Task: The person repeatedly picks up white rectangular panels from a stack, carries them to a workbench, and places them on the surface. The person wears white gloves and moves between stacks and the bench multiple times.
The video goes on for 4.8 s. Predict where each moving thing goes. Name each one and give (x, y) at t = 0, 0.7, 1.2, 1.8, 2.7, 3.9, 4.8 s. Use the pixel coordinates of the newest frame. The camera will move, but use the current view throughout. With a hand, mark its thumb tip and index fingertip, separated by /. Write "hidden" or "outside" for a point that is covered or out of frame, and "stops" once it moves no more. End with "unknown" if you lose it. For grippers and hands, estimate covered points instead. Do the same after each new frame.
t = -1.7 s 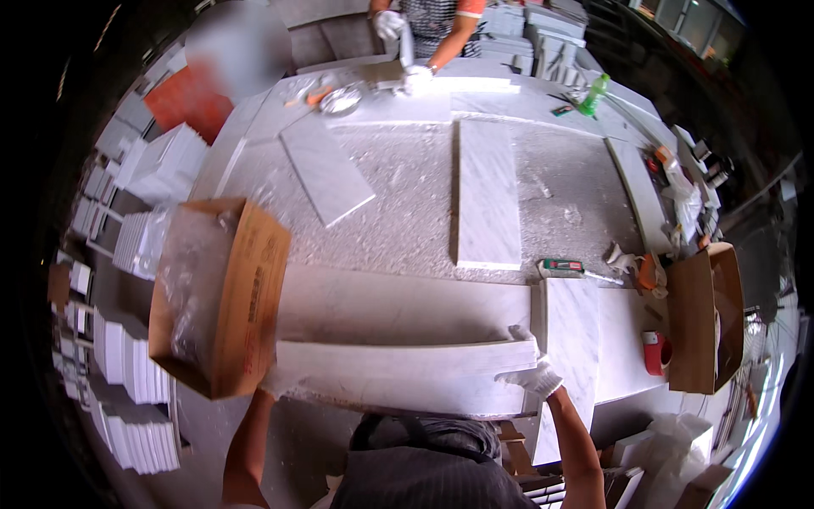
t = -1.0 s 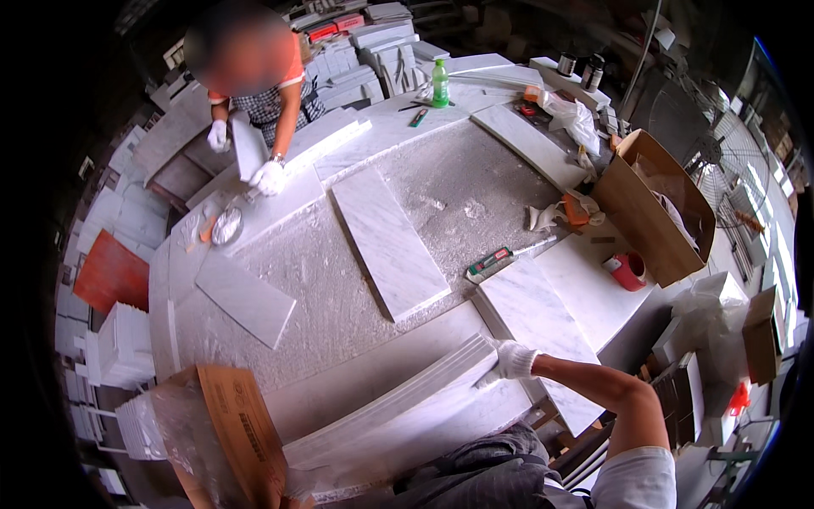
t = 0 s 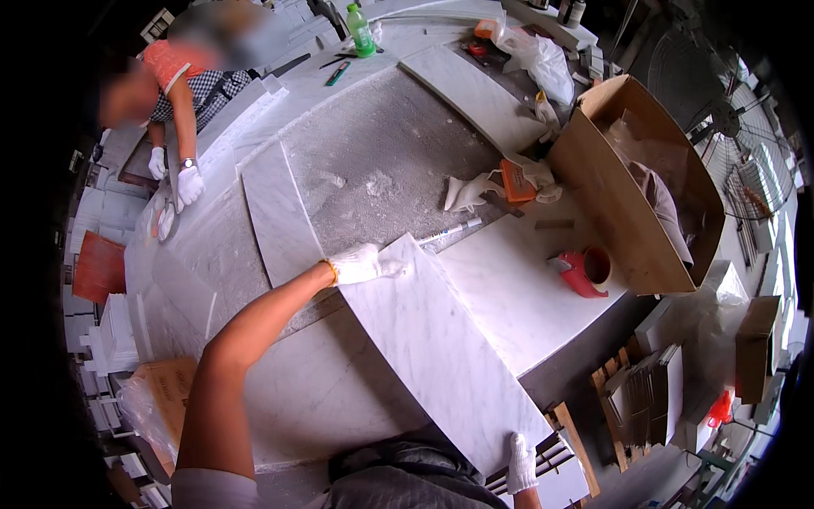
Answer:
stack of white marble panels: (435, 356) (444, 343) (375, 412) (289, 488) hidden hidden hidden
left hand: (400, 271)/(388, 261) (426, 257)/(399, 243) (416, 345)/(406, 312) (323, 484)/(316, 470) outside outside (154, 448)/(156, 446)
right hand: (514, 435)/(512, 432) (495, 439)/(497, 435) (454, 447)/(455, 446) outside/(302, 500) outside outside (149, 448)/(153, 447)

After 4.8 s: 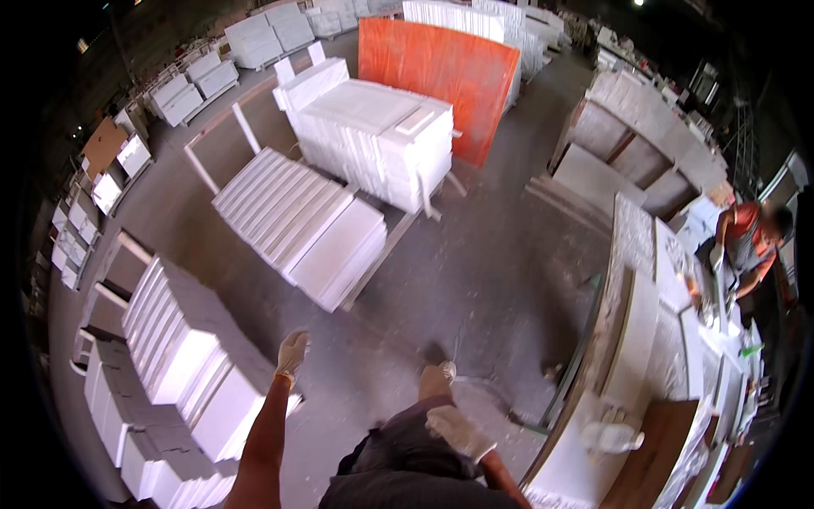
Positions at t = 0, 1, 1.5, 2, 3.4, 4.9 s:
left hand: (305, 336)/(309, 334) (425, 189)/(420, 196) (436, 202)/(433, 206) (469, 152)/(470, 160) (348, 84)/(347, 91) (287, 93)/(286, 98)
right hand: (433, 419)/(429, 416) (510, 147)/(505, 153) (520, 105)/(516, 109) (491, 72)/(488, 76) (364, 58)/(363, 60) (345, 60)/(348, 64)

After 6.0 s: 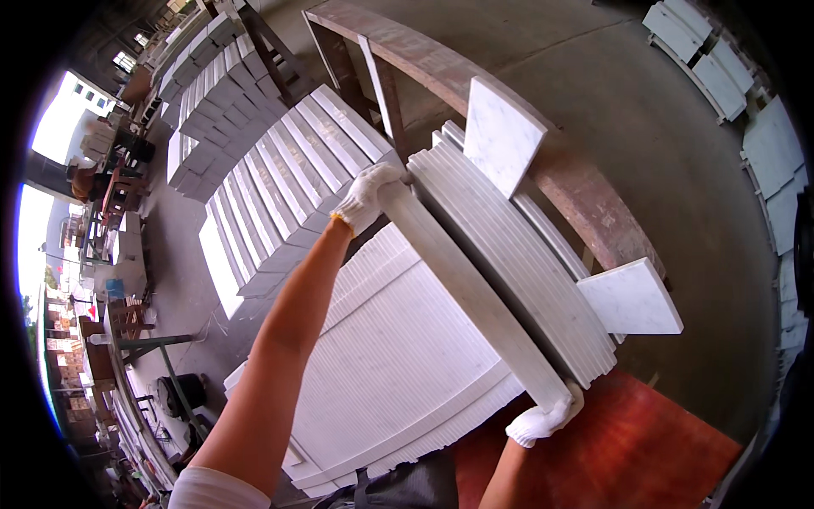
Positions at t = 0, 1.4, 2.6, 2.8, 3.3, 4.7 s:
stack of white marble panels: (473, 293) (443, 317) (311, 482) (290, 508) outside (207, 494)
left hand: (389, 174)/(404, 177) (348, 180)/(383, 204) (260, 468)/(278, 460) (242, 505)/(254, 501) outside outside/(198, 507)
right hand: (573, 397)/(569, 380) (531, 390)/(538, 394) (400, 396)/(407, 374) (290, 447)/(300, 426) (239, 476)/(249, 464) (188, 457)/(203, 451)

